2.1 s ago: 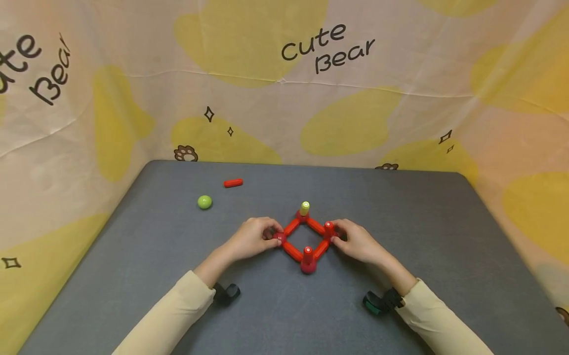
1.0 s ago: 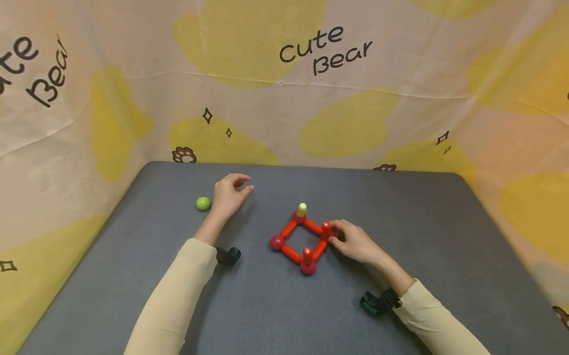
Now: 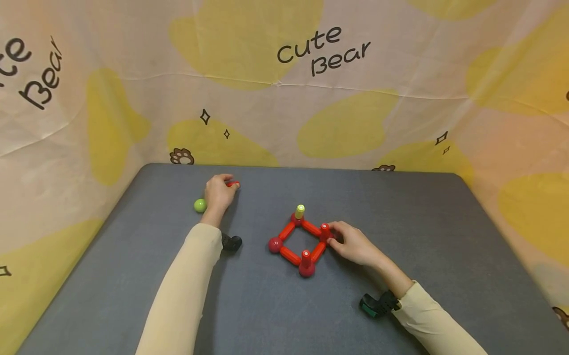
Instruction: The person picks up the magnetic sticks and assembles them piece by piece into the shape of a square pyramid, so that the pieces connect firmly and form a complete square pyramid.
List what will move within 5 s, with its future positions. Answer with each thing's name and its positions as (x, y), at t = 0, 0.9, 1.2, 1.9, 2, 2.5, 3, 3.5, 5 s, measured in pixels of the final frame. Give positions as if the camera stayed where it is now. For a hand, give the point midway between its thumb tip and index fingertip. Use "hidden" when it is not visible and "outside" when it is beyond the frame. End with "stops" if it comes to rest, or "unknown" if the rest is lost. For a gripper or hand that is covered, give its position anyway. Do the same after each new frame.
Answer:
red magnetic stick: (231, 185) (243, 184) (249, 183) (266, 201) (267, 203) (273, 216) (276, 234) (276, 236) (282, 245)
left hand: (231, 179) (242, 182) (248, 182) (266, 203) (268, 206) (273, 221) (275, 233) (276, 235) (276, 256)

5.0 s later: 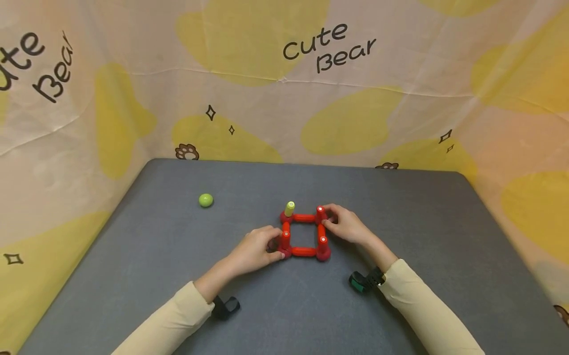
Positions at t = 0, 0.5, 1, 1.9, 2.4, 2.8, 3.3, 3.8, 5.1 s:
red magnetic stick: (285, 240) (286, 240) (287, 240) (295, 236) stops
left hand: (280, 251) (281, 243) (285, 242) (294, 238) (295, 236) (295, 236) (294, 235) (279, 209) (296, 219)
right hand: (319, 217) (331, 225) (316, 243) (310, 235) (309, 235) (308, 236) (310, 234) (323, 214) (309, 220)

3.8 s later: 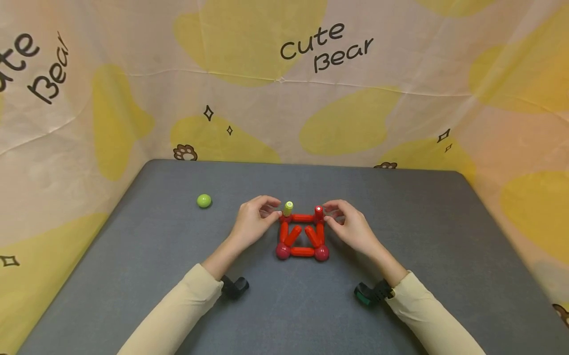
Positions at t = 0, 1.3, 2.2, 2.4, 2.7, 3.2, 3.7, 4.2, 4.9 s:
left hand: (277, 209) (294, 219) (294, 220) (294, 221) (293, 220) (292, 220) (260, 205) (216, 185) (199, 194)
right hand: (321, 214) (307, 221) (308, 219) (315, 214) (321, 217) (316, 221) stops

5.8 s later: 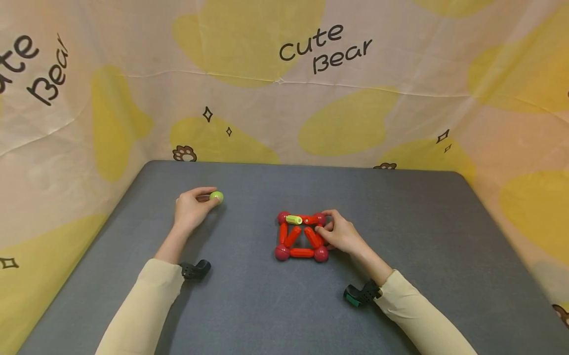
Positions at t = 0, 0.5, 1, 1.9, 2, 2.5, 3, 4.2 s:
green magnetic ball: (216, 198) (251, 199) (283, 210) (303, 221) stops
left hand: (214, 193) (249, 197) (283, 208) (304, 219) (305, 219) (304, 221) (303, 222) (279, 233)

